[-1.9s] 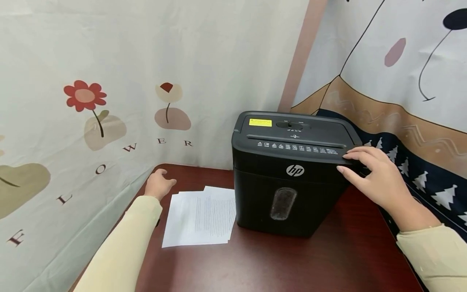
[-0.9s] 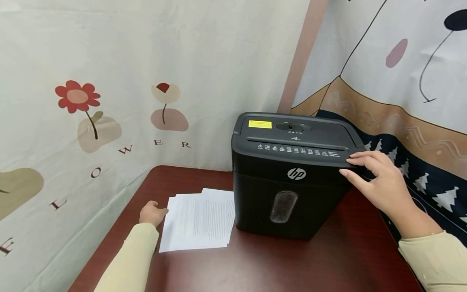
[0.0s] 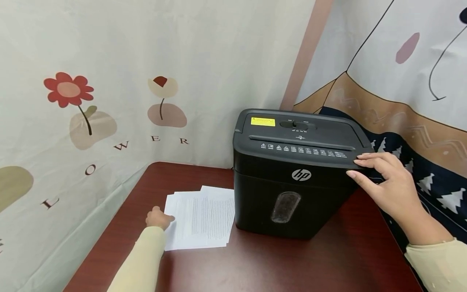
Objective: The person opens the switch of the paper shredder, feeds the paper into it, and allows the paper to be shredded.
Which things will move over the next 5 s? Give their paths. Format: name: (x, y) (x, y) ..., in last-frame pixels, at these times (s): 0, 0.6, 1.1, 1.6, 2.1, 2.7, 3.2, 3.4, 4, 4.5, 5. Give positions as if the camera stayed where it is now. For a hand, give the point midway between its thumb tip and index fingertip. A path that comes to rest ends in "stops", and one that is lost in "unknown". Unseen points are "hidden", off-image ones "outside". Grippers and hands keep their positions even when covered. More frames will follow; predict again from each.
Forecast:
white sheet with a few printed lines: (182, 221) (182, 221) (182, 221) (183, 219) (183, 219) (186, 220) (187, 220) (187, 220) (186, 218) (187, 214) (184, 209)

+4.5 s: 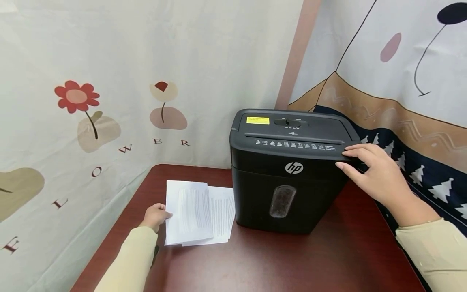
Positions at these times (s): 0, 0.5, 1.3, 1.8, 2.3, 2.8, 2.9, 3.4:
white sheet with a few printed lines: (188, 212) (186, 206) (186, 188) (182, 175) (187, 163) (205, 148) (210, 146) (234, 138)
left hand: (161, 215) (157, 209) (157, 194) (152, 183) (155, 171) (171, 156) (177, 154) (199, 144)
right hand: (337, 161) (336, 161) (336, 161) (338, 161) (340, 159) (341, 151) (341, 150) (333, 142)

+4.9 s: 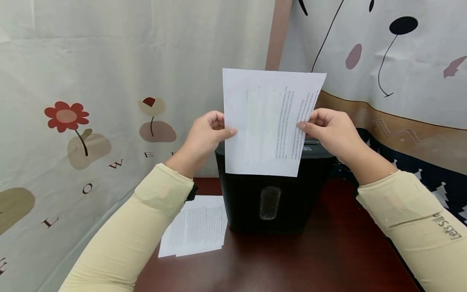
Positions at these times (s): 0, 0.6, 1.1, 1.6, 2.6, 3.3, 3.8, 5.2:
white sheet with a few printed lines: (268, 124) (272, 108) (276, 102) (280, 102) (279, 115) (277, 116) (276, 122) (273, 136)
left hand: (227, 129) (232, 116) (238, 112) (243, 112) (244, 120) (243, 120) (241, 123) (238, 131)
right hand: (293, 125) (298, 113) (301, 107) (305, 109) (300, 120) (299, 121) (299, 123) (297, 130)

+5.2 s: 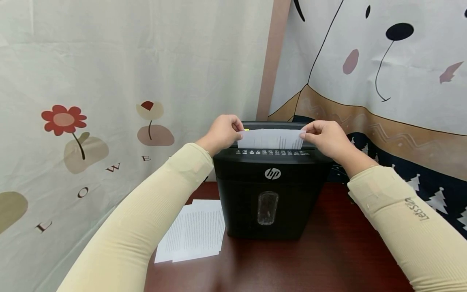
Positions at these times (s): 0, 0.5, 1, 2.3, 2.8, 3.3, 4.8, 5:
left hand: (236, 135) (234, 140) (235, 139) (211, 141) (198, 145) (181, 153) (148, 194) (147, 200)
right hand: (295, 134) (294, 141) (293, 143) (298, 151) (304, 156) (306, 161) (310, 166) (310, 166)

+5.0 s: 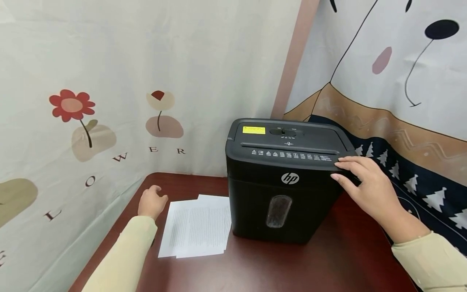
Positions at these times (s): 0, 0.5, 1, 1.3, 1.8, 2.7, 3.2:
left hand: (154, 194) (152, 205) (156, 212) (159, 216) (163, 221) stops

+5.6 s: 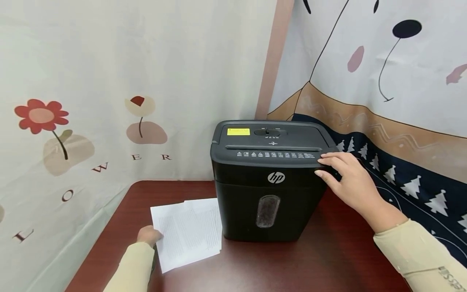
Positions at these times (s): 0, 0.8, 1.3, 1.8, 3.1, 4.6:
white sheet with dense printed text: hidden (178, 225) (176, 219) (176, 212) (182, 191) (249, 158)
right hand: (313, 169) (314, 169) (313, 169) (314, 169) (315, 169) (294, 154)

